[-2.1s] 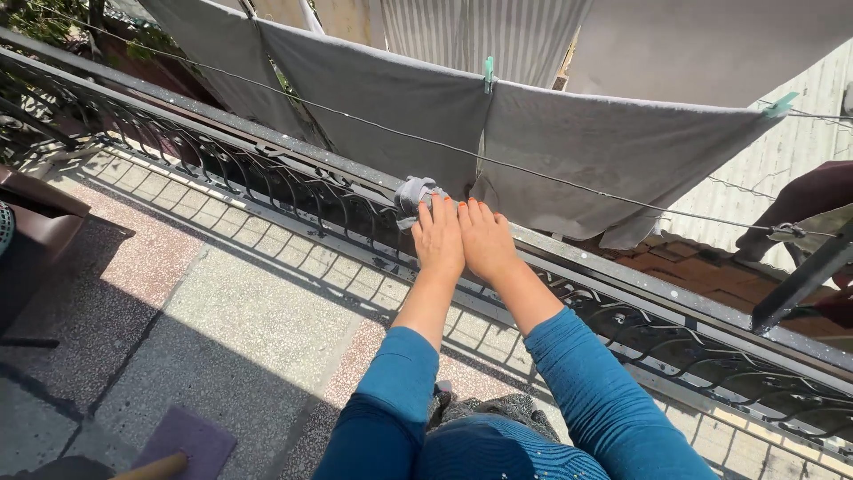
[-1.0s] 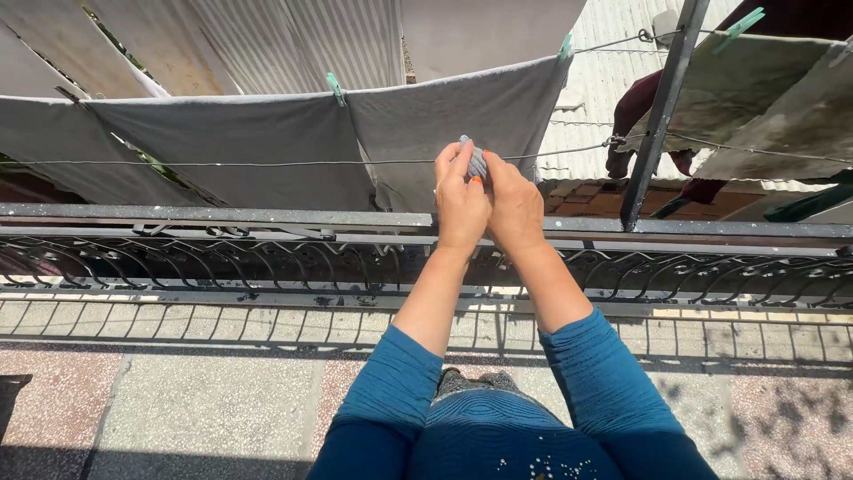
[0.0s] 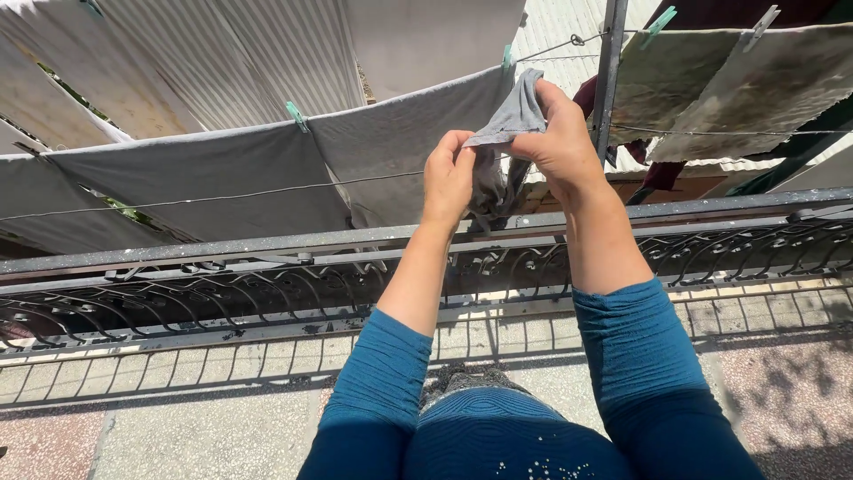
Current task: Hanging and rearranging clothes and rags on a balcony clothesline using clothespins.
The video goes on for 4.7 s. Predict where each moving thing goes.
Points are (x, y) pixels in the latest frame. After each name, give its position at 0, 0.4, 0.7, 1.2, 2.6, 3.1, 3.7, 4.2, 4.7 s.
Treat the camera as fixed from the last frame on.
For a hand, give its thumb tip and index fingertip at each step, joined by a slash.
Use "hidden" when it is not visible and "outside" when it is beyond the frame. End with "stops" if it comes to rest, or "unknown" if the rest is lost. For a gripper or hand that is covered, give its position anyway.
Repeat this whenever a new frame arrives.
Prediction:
grey underwear: (505, 140) (505, 166) (504, 157) (531, 196) (602, 195) (658, 188) (788, 211) (843, 205) outside
left hand: (470, 147)/(478, 140) (407, 174)/(407, 156) (407, 147)/(414, 141) (456, 212)/(439, 196) (623, 126)/(617, 127) (722, 105)/(701, 110) (678, 173)/(698, 154) (702, 161)/(694, 154) (791, 113)/(801, 95)
right hand: (511, 139)/(512, 83) (593, 101)/(591, 87) (603, 109)/(596, 105) (622, 139)/(626, 128) (720, 218)/(721, 203) (651, 219)/(653, 201) outside outside outside

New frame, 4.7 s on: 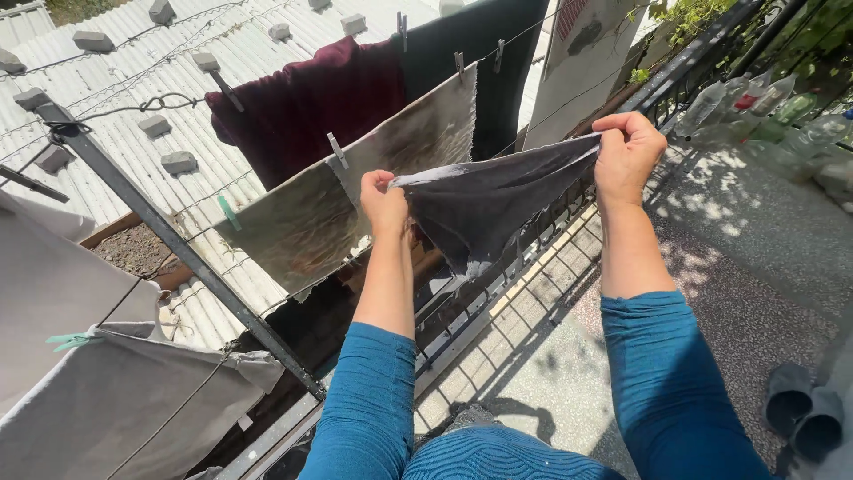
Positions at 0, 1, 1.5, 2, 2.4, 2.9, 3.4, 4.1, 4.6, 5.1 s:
grey underwear: (486, 200) (528, 82) (521, 67) (494, 110) (504, 141) (497, 125) (509, 98) (520, 87) (527, 98) (533, 68)
weathered wooden clothespin: (500, 55) (500, 55) (500, 55) (500, 55) (500, 55) (491, 73) (515, 65) (539, 38) (546, 24) (554, 9)
left hand: (399, 190)/(392, 175) (455, 77)/(463, 71) (459, 88)/(448, 85) (446, 102)/(446, 101) (504, 100)/(493, 95) (488, 90)/(485, 89) (499, 61)/(497, 60) (513, 63)/(511, 63) (511, 91)/(502, 75) (482, 74)/(470, 67)
right hand: (609, 132)/(596, 125) (624, 28)/(614, 27) (592, 5)/outside (534, 66)/(530, 62) (496, 98)/(495, 82) (485, 94)/(478, 95) (519, 69)/(517, 72) (528, 36)/(527, 35) (525, 58)/(522, 58) (500, 105)/(500, 95)

